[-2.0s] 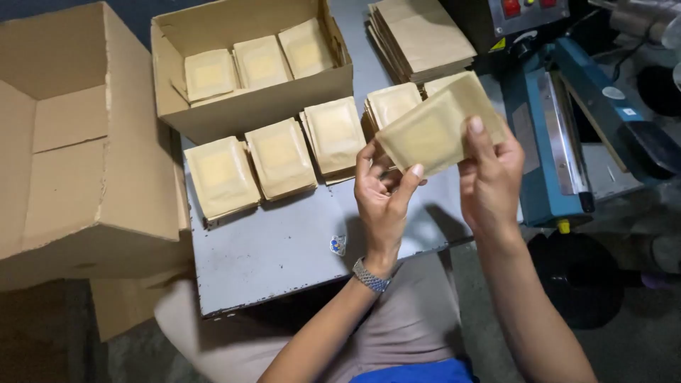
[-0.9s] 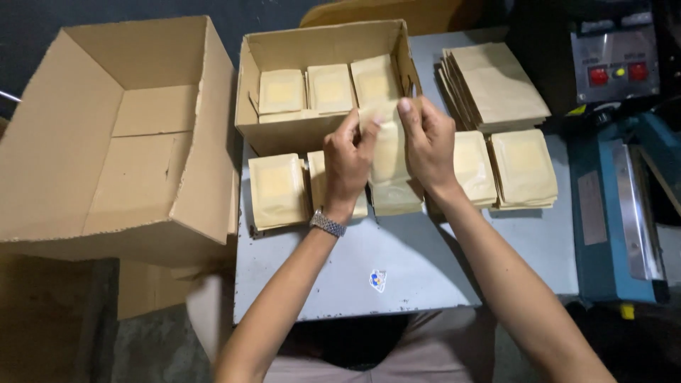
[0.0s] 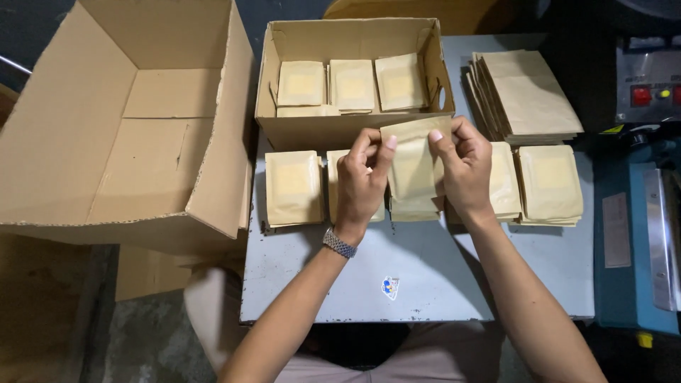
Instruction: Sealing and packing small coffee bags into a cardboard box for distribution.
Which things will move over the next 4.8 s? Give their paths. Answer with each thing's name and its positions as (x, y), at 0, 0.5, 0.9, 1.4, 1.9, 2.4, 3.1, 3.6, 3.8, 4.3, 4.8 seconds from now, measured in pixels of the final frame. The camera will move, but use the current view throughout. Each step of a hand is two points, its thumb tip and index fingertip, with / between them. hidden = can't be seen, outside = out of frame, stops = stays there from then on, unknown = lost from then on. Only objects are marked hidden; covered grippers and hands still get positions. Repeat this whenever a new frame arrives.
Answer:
tan paper coffee bag: (415, 162) (411, 165) (411, 168) (397, 177) (403, 185) (401, 172) (415, 159) (404, 112) (408, 99) (416, 157) (407, 156)
left hand: (390, 139)/(392, 149) (388, 144)/(391, 157) (389, 143)/(393, 161) (377, 137)/(384, 156) (387, 137)/(401, 148) (383, 139)/(384, 149) (397, 149)/(394, 161) (397, 144)/(387, 143) (399, 149)/(385, 128) (374, 135)/(382, 122) (380, 142)/(369, 107)
right hand: (440, 129)/(438, 143) (434, 129)/(431, 146) (434, 126)/(429, 151) (438, 134)/(406, 131) (416, 154)/(422, 151) (423, 148)/(429, 149) (438, 126)/(428, 142) (407, 149)/(415, 142) (423, 136)/(427, 122) (445, 130)/(430, 123) (420, 139)/(424, 117)

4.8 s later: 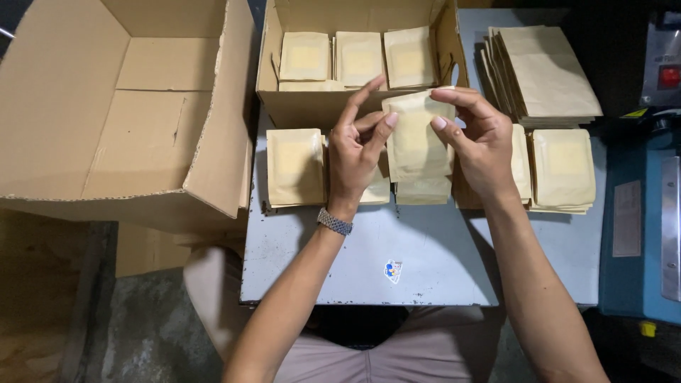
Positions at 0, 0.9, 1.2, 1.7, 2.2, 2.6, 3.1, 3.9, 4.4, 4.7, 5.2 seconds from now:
tan paper coffee bag: (419, 135) (485, 87) (539, 74) (617, 122) (529, 155) (543, 147) (591, 160) (563, 163) stops
left hand: (391, 118)/(381, 79) (413, 134)/(409, 119) (396, 119)/(395, 111) (406, 124)/(407, 118) (410, 127)/(409, 121) (406, 126)/(407, 121) (410, 128)/(410, 122) (404, 125)/(404, 121) (337, 101)/(324, 70) (307, 102)/(293, 72) (281, 101)/(260, 69)
right hand: (434, 117)/(439, 92) (479, 92)/(491, 73) (558, 76)/(589, 45) (647, 115)/(667, 101) (550, 146)/(552, 133) (570, 135)/(572, 120) (622, 149)/(624, 135) (579, 165)/(590, 155) (560, 103)/(570, 87) (418, 62)/(424, 47) (339, 89)/(347, 89)

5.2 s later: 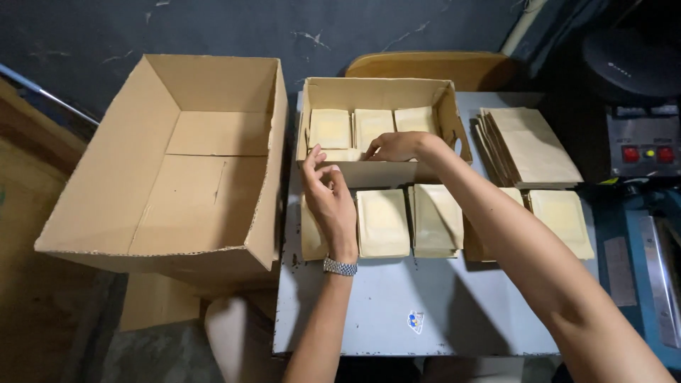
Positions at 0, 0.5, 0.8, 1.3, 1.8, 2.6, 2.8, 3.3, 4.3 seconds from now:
tan paper coffee bag: (340, 155) (340, 155) (336, 154) (338, 154) (344, 153) (376, 144) (378, 169) (406, 194) (411, 202)
left hand: (333, 172)/(317, 148) (327, 169)/(308, 148) (326, 169)/(309, 149) (327, 172)/(310, 152) (327, 172)/(310, 152) (335, 159)/(334, 154) (343, 164)/(352, 170) (378, 173)/(386, 182) (381, 183)/(390, 185)
right hand: (366, 157)/(370, 156) (365, 155)/(371, 161) (351, 160)/(361, 161) (358, 159)/(362, 155) (363, 156)/(368, 151) (400, 128)/(400, 136) (408, 155)/(408, 158) (444, 160)/(437, 176) (449, 166)/(440, 189)

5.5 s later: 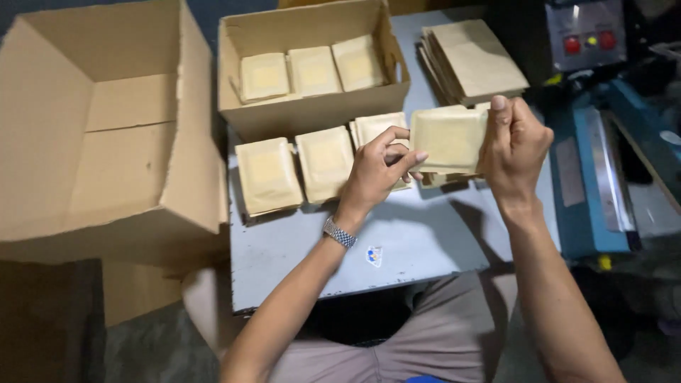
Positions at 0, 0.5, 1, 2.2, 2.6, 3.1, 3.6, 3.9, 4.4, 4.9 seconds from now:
tan paper coffee bag: (451, 140) (531, 156) (601, 178) (610, 171) (620, 168) (612, 170) stops
teal heat sealer lever with black handle: (651, 128) (651, 128) (651, 128) (663, 162) stops
left hand: (427, 156)/(418, 144) (502, 165)/(489, 160) (575, 178)/(563, 173) (565, 166)/(574, 142) (562, 171)/(589, 141) (554, 181)/(576, 151) (550, 180)/(572, 150) (550, 182)/(573, 151) (549, 185)/(573, 153) (548, 186)/(573, 155)
right hand: (504, 98)/(495, 128) outside outside outside outside outside stops

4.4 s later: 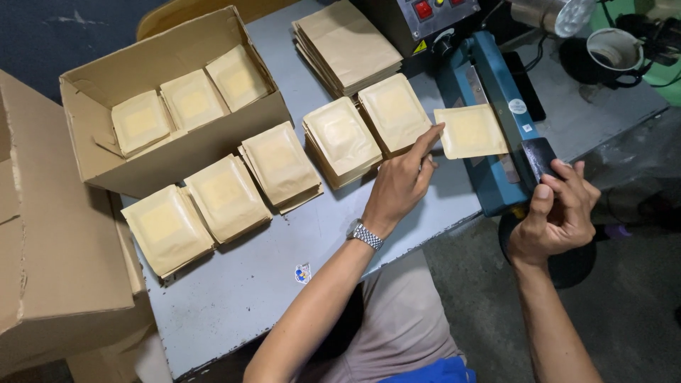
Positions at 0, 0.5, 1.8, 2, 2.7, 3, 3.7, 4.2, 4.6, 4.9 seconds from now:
tan paper coffee bag: (473, 131) (473, 132) (470, 134) (464, 144) (454, 137) (468, 142) (473, 135) stops
teal heat sealer lever with black handle: (517, 109) (516, 108) (518, 109) (526, 105) (529, 98) (528, 100) (523, 106) (519, 109) stops
left hand: (429, 160)/(438, 124) (429, 161)/(439, 126) (435, 166)/(440, 130) (427, 159)/(427, 133) (424, 144)/(416, 125) (446, 153)/(444, 135) (466, 171)/(448, 126) (463, 173)/(443, 125) (462, 174)/(439, 123) (461, 174)/(437, 123)
right hand: (548, 187)/(544, 178) (547, 187)/(544, 177) (550, 186)/(547, 175) (561, 178)/(562, 166) (571, 163)/(575, 149) (569, 166)/(571, 153) (555, 179)/(557, 167) (547, 186)/(546, 178) stops

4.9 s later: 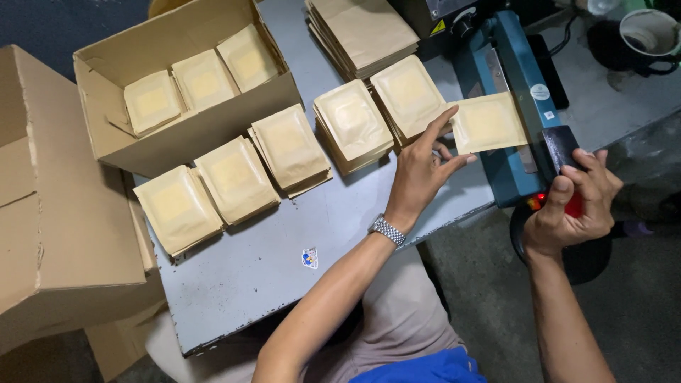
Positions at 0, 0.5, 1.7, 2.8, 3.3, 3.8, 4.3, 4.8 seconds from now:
tan paper coffee bag: (488, 122) (487, 123) (487, 123) (486, 125) (485, 126) (444, 106) (351, 134) (209, 168)
teal heat sealer lever with black handle: (539, 95) (537, 94) (537, 96) (535, 97) (535, 100) (560, 82) stops
left hand: (474, 161)/(452, 106) (473, 161)/(450, 106) (472, 162)/(447, 106) (469, 163)/(445, 108) (476, 167)/(472, 125) (422, 146)/(416, 120) (342, 182)/(323, 184) (172, 152)/(184, 163)
right hand: (563, 180)/(564, 170) (563, 180)/(560, 169) (560, 181)/(561, 169) (560, 183)/(560, 171) (563, 182)/(564, 168) (571, 197)/(590, 178) (361, 130)/(371, 121) (193, 157)/(208, 147)

